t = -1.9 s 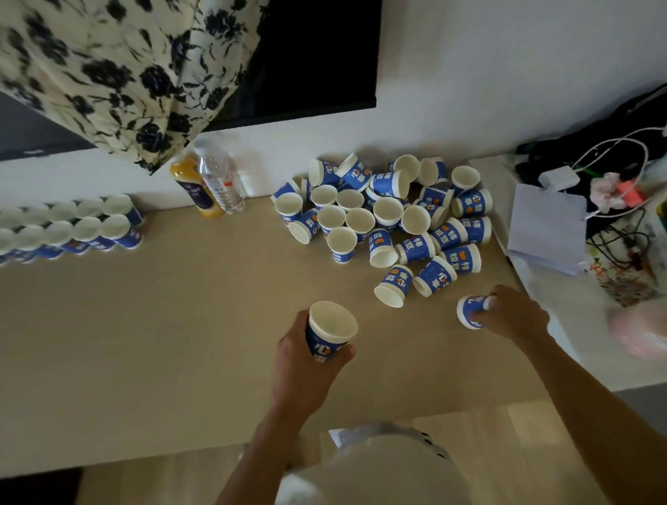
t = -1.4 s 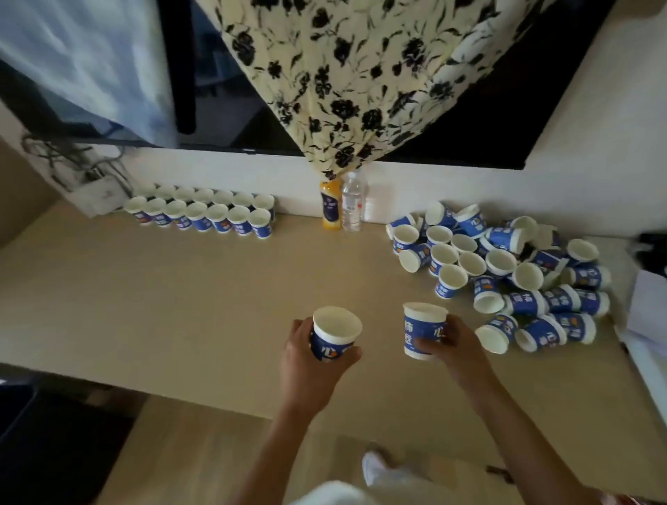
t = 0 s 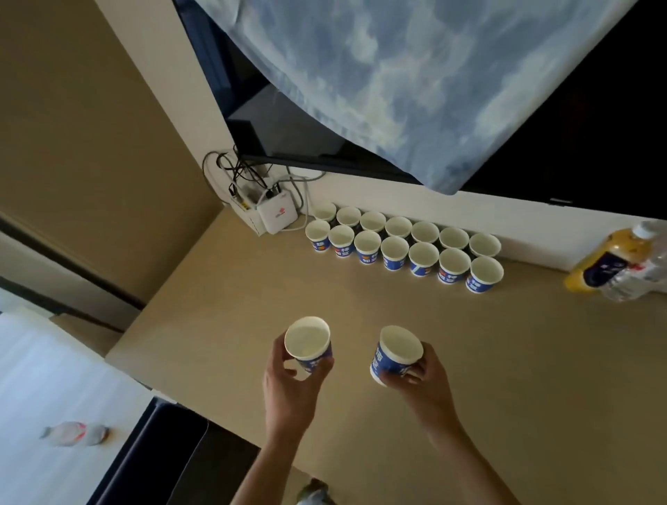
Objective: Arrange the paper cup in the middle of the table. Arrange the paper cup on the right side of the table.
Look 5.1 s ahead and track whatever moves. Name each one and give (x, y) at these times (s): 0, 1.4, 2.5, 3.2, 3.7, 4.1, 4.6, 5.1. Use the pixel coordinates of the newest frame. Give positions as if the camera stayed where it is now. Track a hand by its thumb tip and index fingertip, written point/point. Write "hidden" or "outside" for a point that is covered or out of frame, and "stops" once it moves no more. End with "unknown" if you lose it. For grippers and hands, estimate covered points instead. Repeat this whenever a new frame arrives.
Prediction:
blue and white paper cup: (310, 344) (309, 254) stops
blue and white paper cup: (395, 355) (329, 294) (320, 251) (395, 288) stops
left hand: (331, 360)/(301, 333) (319, 267)/(304, 249) (285, 314)/(271, 291) (288, 311)/(277, 294) (348, 336)/(342, 312) outside/(515, 468) outside outside
right hand: (379, 381)/(397, 351) (325, 325)/(350, 308) (326, 272)/(344, 258) (336, 300)/(361, 278) (405, 392)/(447, 380) outside outside outside

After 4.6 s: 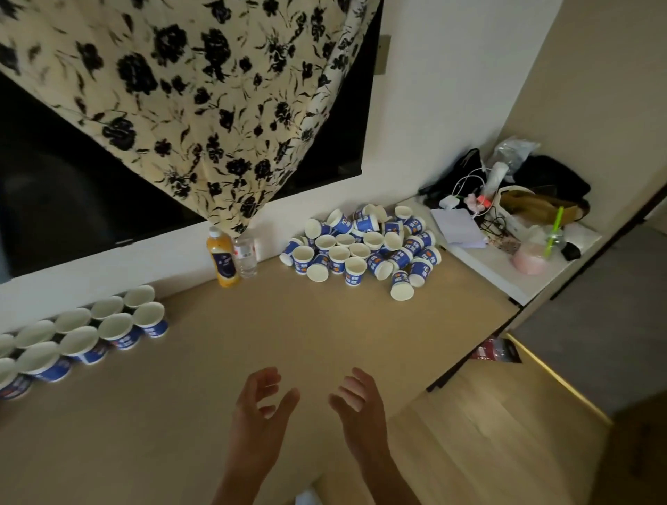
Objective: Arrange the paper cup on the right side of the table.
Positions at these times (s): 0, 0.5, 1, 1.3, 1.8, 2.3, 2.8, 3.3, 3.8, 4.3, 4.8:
blue and white paper cup: (401, 285) (401, 285) (401, 285) (400, 286) (417, 274) (417, 274) (418, 294) (362, 329) (261, 469) outside outside
blue and white paper cup: (419, 272) (419, 272) (419, 272) (419, 272) (419, 272) (419, 272) (420, 275) (378, 295) (309, 359) (156, 408) (56, 431)
left hand: (296, 394)/(281, 375) (351, 311)/(341, 299) (379, 291)/(369, 285) (404, 286)/(392, 280) (440, 282)/(411, 264) (432, 285)/(413, 272) (433, 305)/(411, 294) (378, 331)/(350, 327) (286, 452)/(238, 467) outside outside
right hand: (326, 397)/(348, 372) (399, 334)/(405, 323) (406, 300)/(406, 284) (403, 286)/(402, 279) (416, 268)/(423, 264) (417, 265)/(436, 277) (418, 268)/(432, 274) (379, 309)/(380, 288) (306, 389)/(307, 348) (148, 438)/(154, 396) (41, 463)/(63, 415)

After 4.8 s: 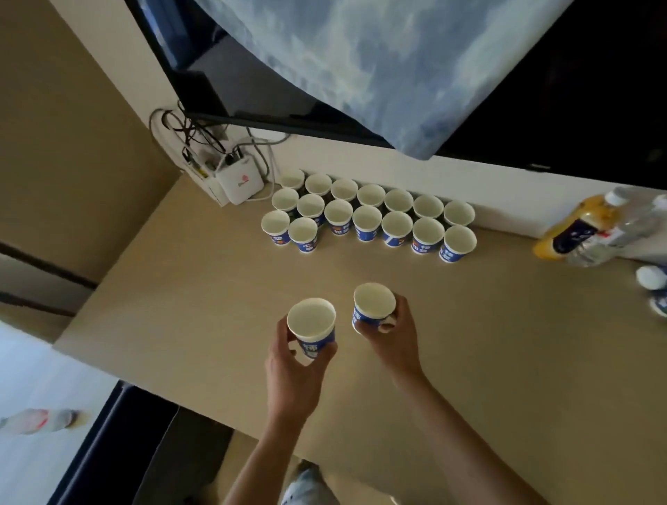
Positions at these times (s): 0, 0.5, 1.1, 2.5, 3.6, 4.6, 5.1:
blue and white paper cup: (313, 326) (290, 280) (274, 277) (366, 251) stops
blue and white paper cup: (373, 307) (337, 250) (336, 243) stops
left hand: (334, 346)/(303, 315) (303, 299)/(284, 269) (287, 297)/(270, 266) (316, 311)/(299, 275) (326, 312)/(316, 282) outside outside
right hand: (355, 323)/(379, 296) (325, 263)/(346, 244) (325, 256)/(347, 238) (350, 259)/(370, 244) (379, 306)/(418, 296) outside outside

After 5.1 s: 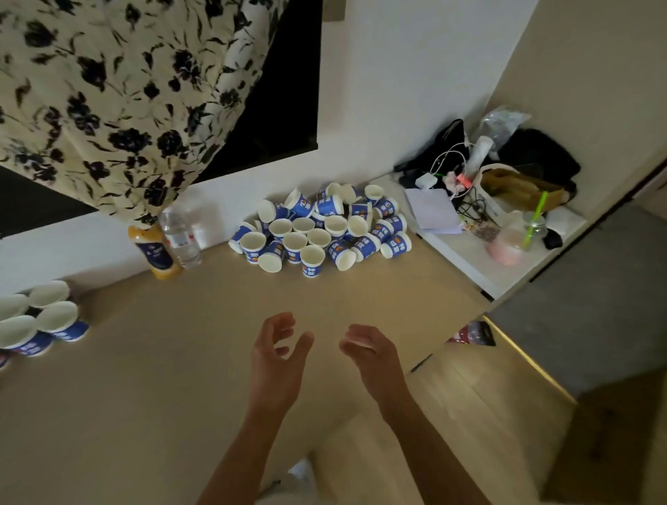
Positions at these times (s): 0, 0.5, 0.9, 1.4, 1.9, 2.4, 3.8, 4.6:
blue and white paper cup: (313, 260) (313, 260) (312, 260) (317, 272) (335, 272) (316, 304) outside outside
blue and white paper cup: (319, 241) (319, 241) (319, 241) (319, 241) (319, 241) (319, 242) (177, 427) outside
left hand: (308, 334)/(295, 319) (311, 289)/(298, 278) (314, 284)/(300, 277) (332, 291)/(308, 280) (355, 274)/(333, 258) (338, 305)/(311, 293) outside outside
right hand: (339, 344)/(348, 334) (322, 291)/(328, 278) (318, 279)/(316, 260) (335, 266)/(333, 266) (352, 253)/(347, 240) (329, 253)/(325, 246) (172, 453)/(180, 393) outside

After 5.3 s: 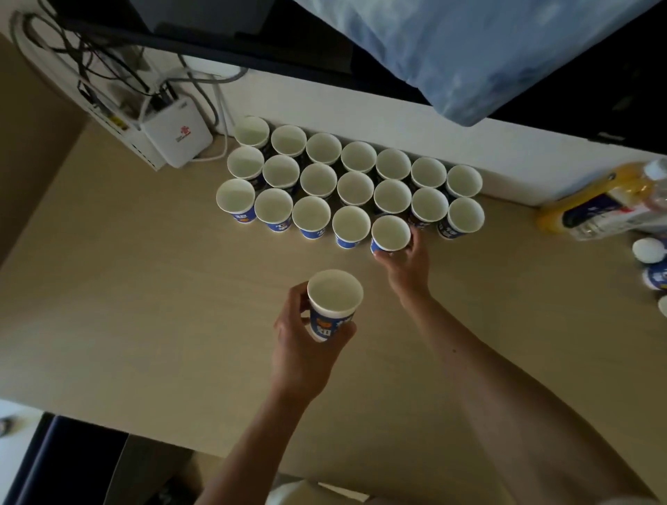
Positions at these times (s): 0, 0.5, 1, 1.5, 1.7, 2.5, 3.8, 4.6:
blue and white paper cup: (332, 303) (339, 298) (414, 302) (442, 266) (433, 252) (424, 244) stops
left hand: (350, 328)/(323, 288) (359, 322)/(332, 282) (436, 329)/(404, 284) (417, 337)/(390, 298) (402, 339)/(377, 303) (376, 339)/(355, 306) outside outside
right hand: (375, 255)/(399, 229) (385, 266)/(417, 240) (426, 312)/(420, 273) (431, 281)/(451, 255) (417, 266)/(441, 244) (421, 278)/(453, 258) outside outside

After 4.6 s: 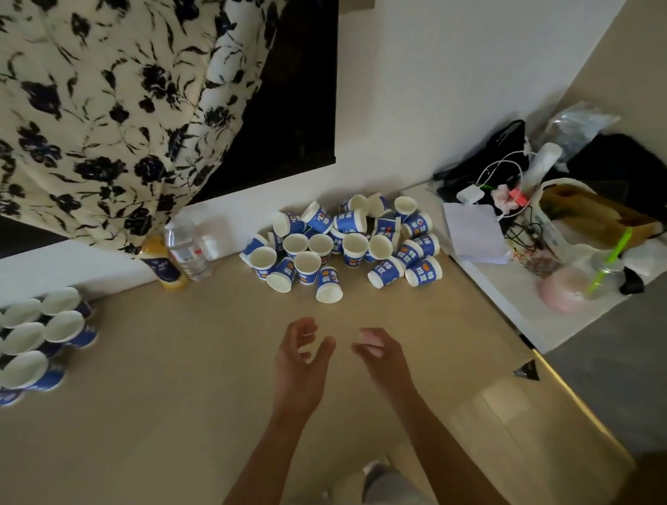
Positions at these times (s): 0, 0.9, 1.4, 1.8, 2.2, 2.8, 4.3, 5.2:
blue and white paper cup: (328, 284) (342, 291) (374, 298) (373, 298) (363, 318) (279, 379) outside outside
blue and white paper cup: (423, 272) (423, 272) (423, 272) (423, 272) (424, 281) (344, 330) (75, 369) (81, 356)
left hand: (331, 338)/(317, 323) (342, 317)/(324, 307) (402, 300)/(372, 277) (403, 303)/(371, 278) (393, 322)/(363, 301) (311, 381)/(273, 371) outside outside
right hand: (351, 348)/(356, 336) (348, 306)/(348, 279) (397, 301)/(387, 279) (430, 278)/(446, 274) (424, 274)/(428, 282) (341, 333)/(350, 301) (61, 392)/(77, 358) (80, 385)/(99, 346)

